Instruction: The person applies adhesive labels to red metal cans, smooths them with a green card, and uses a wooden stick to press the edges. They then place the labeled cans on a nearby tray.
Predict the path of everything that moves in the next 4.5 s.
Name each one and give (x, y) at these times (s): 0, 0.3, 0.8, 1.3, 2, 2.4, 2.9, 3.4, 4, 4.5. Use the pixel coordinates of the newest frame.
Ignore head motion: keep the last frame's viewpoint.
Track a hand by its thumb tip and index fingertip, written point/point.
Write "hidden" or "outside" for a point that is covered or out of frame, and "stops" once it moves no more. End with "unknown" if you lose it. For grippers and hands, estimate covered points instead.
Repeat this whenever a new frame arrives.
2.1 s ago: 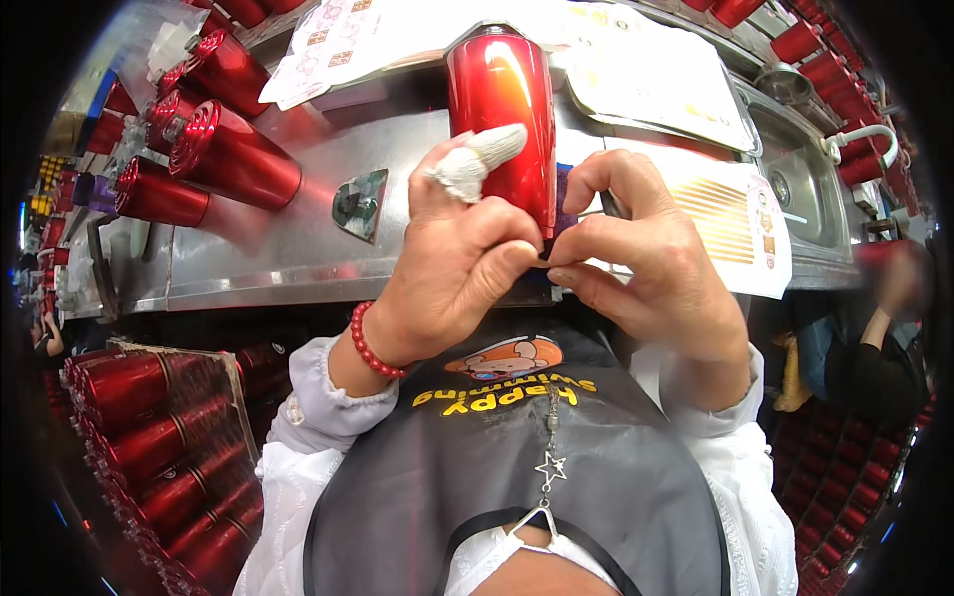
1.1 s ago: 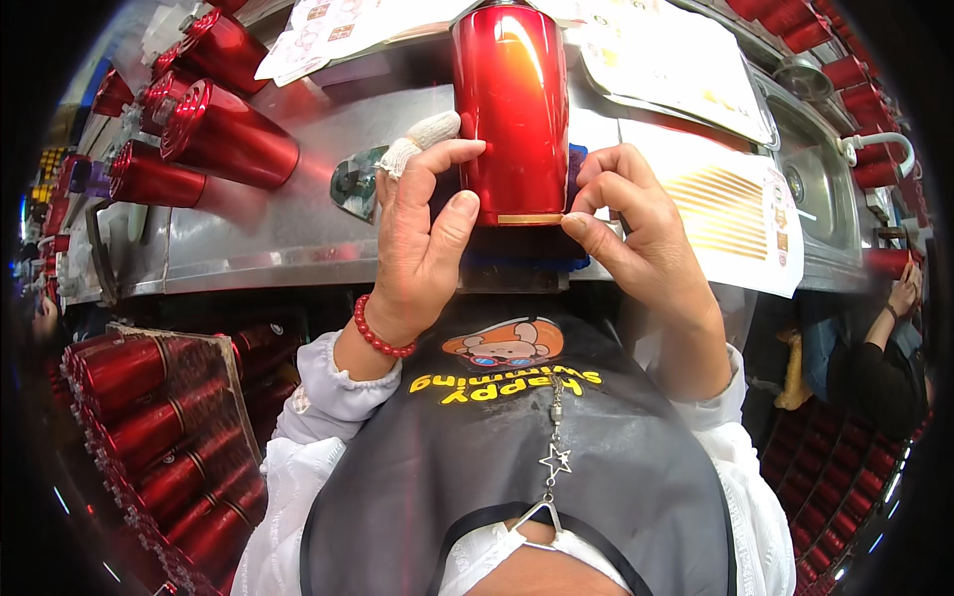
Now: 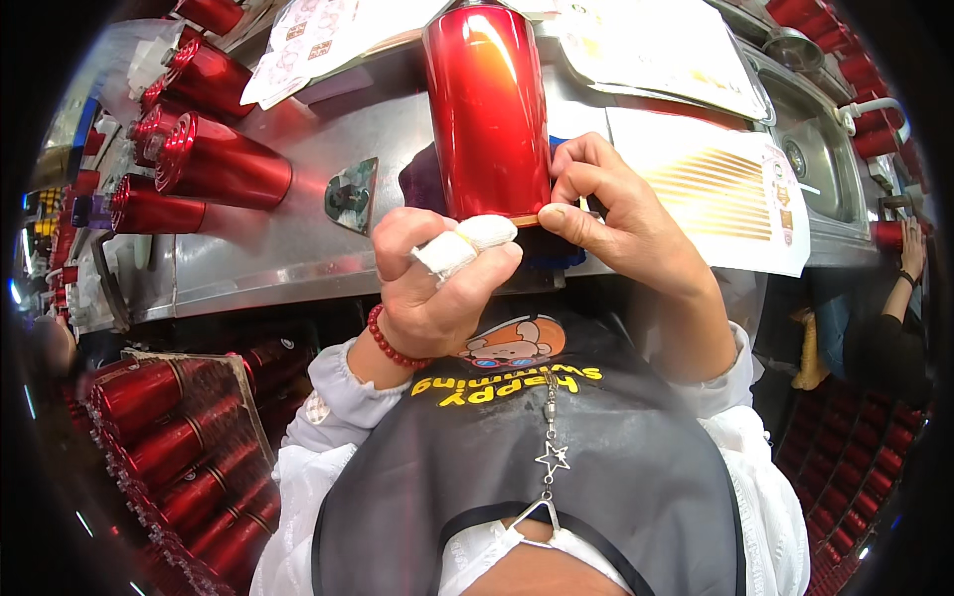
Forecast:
glossy red can-shaped bottle: (487, 112) (488, 113) (487, 108) (478, 106) (481, 106) (482, 106) (483, 107) (481, 107) (459, 113) (481, 111)
thin gold label strip: (519, 221) (513, 222) (540, 217) (542, 216) (532, 216) (533, 214) (543, 219) (546, 217) (500, 214) (531, 217)
left hand: (483, 249)/(496, 234) (476, 251)/(497, 251) (482, 257)/(509, 259) (482, 234)/(507, 249) (472, 241)/(498, 253) (474, 241)/(498, 253) (469, 237)/(501, 251) (478, 240)/(501, 254) (436, 231)/(460, 245) (452, 241)/(483, 255)
right hand: (539, 220)/(564, 213) (540, 224)/(566, 214) (584, 223)/(601, 210) (571, 219)/(595, 208) (571, 218)/(591, 207) (570, 216)/(592, 208) (590, 235)/(613, 223) (592, 221)/(612, 218) (558, 218)/(571, 218) (580, 218)/(600, 212)

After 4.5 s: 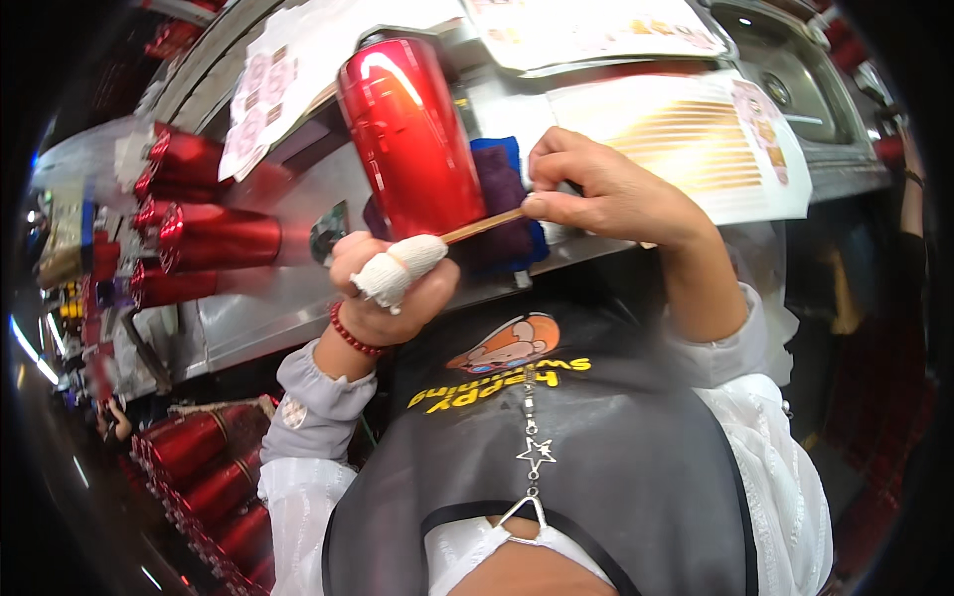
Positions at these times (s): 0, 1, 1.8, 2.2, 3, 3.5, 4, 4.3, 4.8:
thin gold label strip: (481, 225) (484, 224) (475, 225) (472, 225) (473, 225) (442, 238) stops
left hand: (417, 264)/(444, 273) (435, 266)/(461, 267) (431, 264)/(452, 267) (433, 268)/(453, 266) (465, 223)/(466, 162) (433, 248)/(364, 188) (433, 232)/(363, 166) stops
right hand: (526, 214)/(551, 201) (518, 219)/(548, 207) (507, 221)/(535, 208) (499, 223)/(531, 210) (497, 227)/(529, 211) (508, 222)/(520, 203) (511, 254)/(470, 233) (507, 256)/(464, 236) (504, 253)/(457, 235)

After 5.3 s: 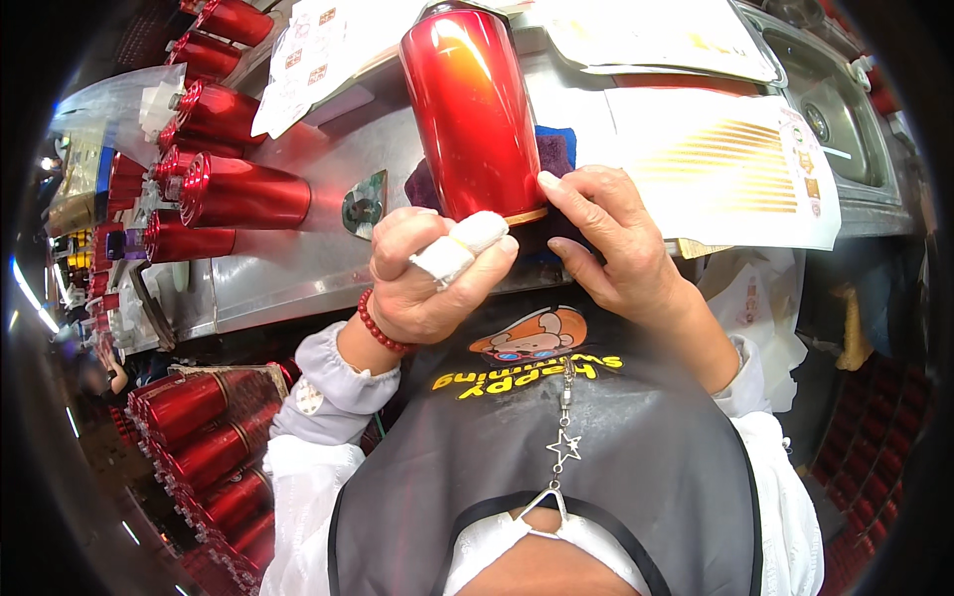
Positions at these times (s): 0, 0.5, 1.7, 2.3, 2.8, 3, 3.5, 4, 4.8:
thin gold label strip: (517, 218) (503, 219) (506, 219) (505, 221) (501, 222) (501, 221) (502, 221) (537, 212) (533, 213)
dark green scraper card: hidden hidden hidden hidden (606, 267) (579, 275) (581, 268) (590, 260) (590, 254)
left hand: (485, 260)/(509, 249) (445, 229)/(408, 171) (506, 204)/(435, 126) (462, 217)/(421, 139) (512, 230)/(470, 147) (512, 234)/(468, 144) (493, 236)/(494, 178) (488, 233)/(519, 217) (490, 231)/(520, 217)
right hand: (563, 241)/(541, 178) (568, 234)/(542, 178) (567, 238)/(541, 177) (570, 237)/(543, 178) (604, 250)/(589, 192) (578, 253)/(566, 224) (583, 238)/(572, 210) (587, 234)/(576, 206) (585, 227)/(574, 197)

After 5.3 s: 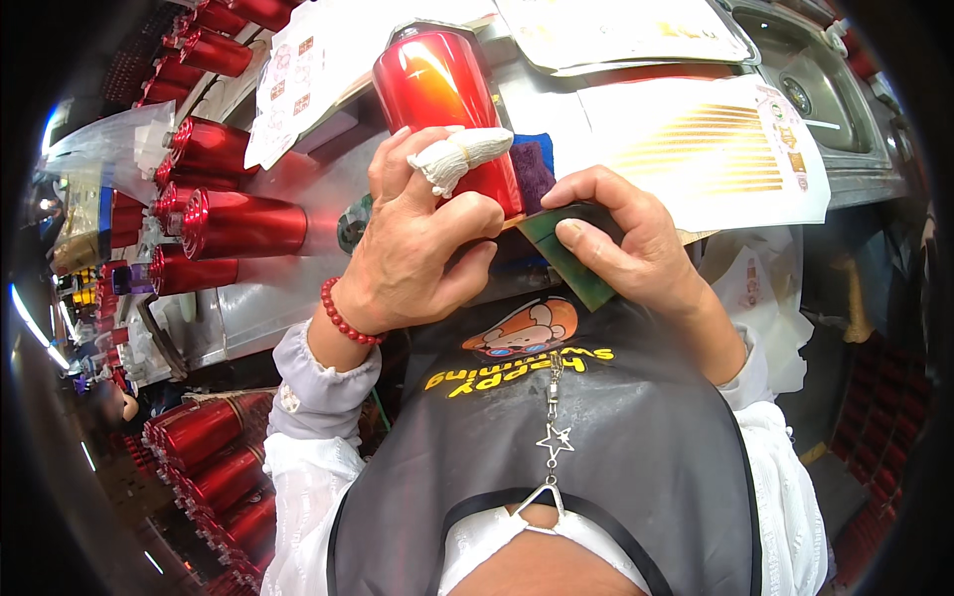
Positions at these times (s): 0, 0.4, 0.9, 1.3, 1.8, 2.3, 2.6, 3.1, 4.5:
thin gold label strip: (510, 222) (479, 233) (472, 235) (478, 233) (468, 236) (488, 231) (482, 233) stops
dark green scraper card: (572, 253) (561, 250) (552, 245) (570, 239) (546, 249) hidden hidden hidden hidden
left hand: (477, 245)/(489, 230) (466, 247)/(463, 212) (468, 245)/(467, 207) (467, 247)/(463, 201) (481, 233)/(450, 163) (504, 227)/(467, 142) (504, 234)/(444, 144) (504, 235)/(415, 142) (485, 257)/(403, 157)
right hand: (564, 230)/(549, 202) (546, 223)/(529, 200) (541, 224)/(520, 202) (551, 217)/(531, 196) (530, 230)/(511, 206) (531, 241)/(538, 211) (521, 234)/(538, 215) (533, 225)/(546, 218) (530, 228)/(532, 219)

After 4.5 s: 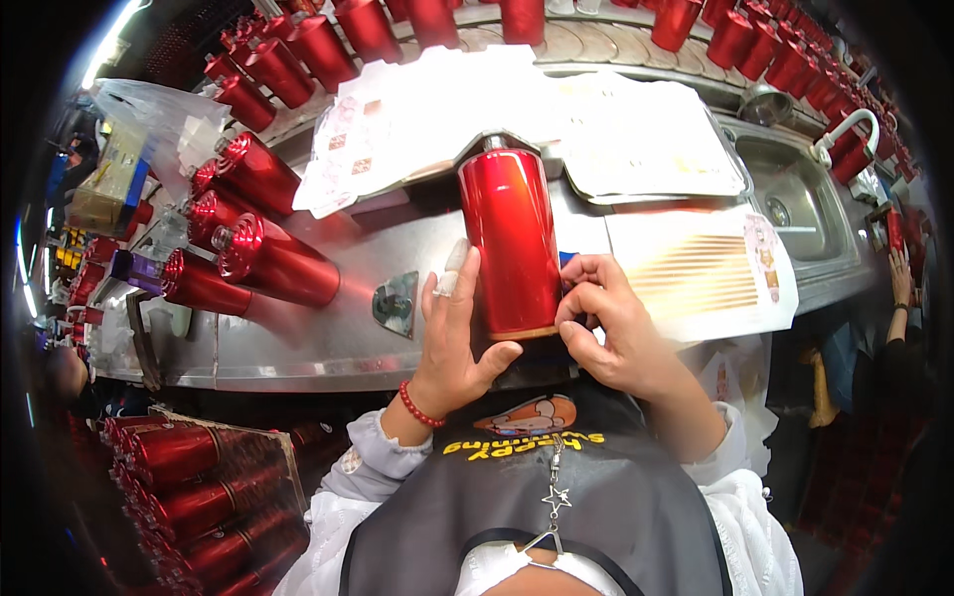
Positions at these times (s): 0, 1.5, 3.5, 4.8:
left hand: (526, 350)/(469, 251) (505, 318)/(464, 248) (495, 311)/(468, 246) (533, 337)/(473, 251)
right hand: (564, 330)/(566, 324) (538, 326)/(557, 320) (561, 318)/(574, 315) (582, 329)/(568, 301)

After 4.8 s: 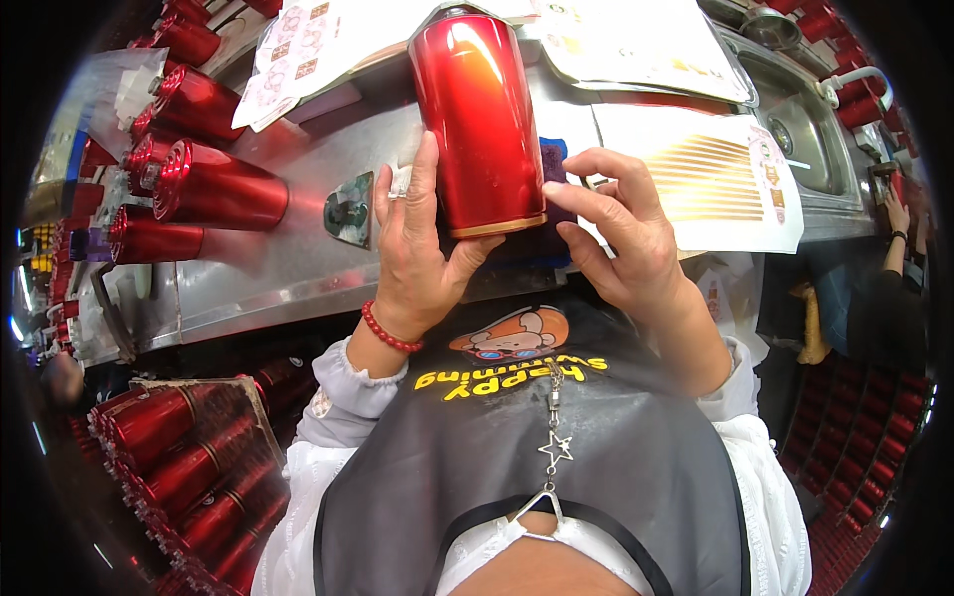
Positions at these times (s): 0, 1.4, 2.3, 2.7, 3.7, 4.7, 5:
thin gold label strip: (499, 226) (522, 223) (515, 220) stops
dark green scraper card: hidden hidden (563, 261) (570, 259) (570, 229) (573, 244) (572, 244)
left hand: (508, 237)/(428, 136) (501, 215)/(424, 99) (498, 218)/(432, 106) (496, 218)/(427, 108) (497, 220)/(434, 103) (504, 215)/(435, 102) (500, 211)/(430, 102)
right hand: (567, 228)/(549, 191) (583, 209)/(580, 160) (548, 233)/(544, 218) (555, 230)/(549, 220) (561, 234)/(570, 215) (559, 222)/(559, 207) (559, 220)/(558, 208)

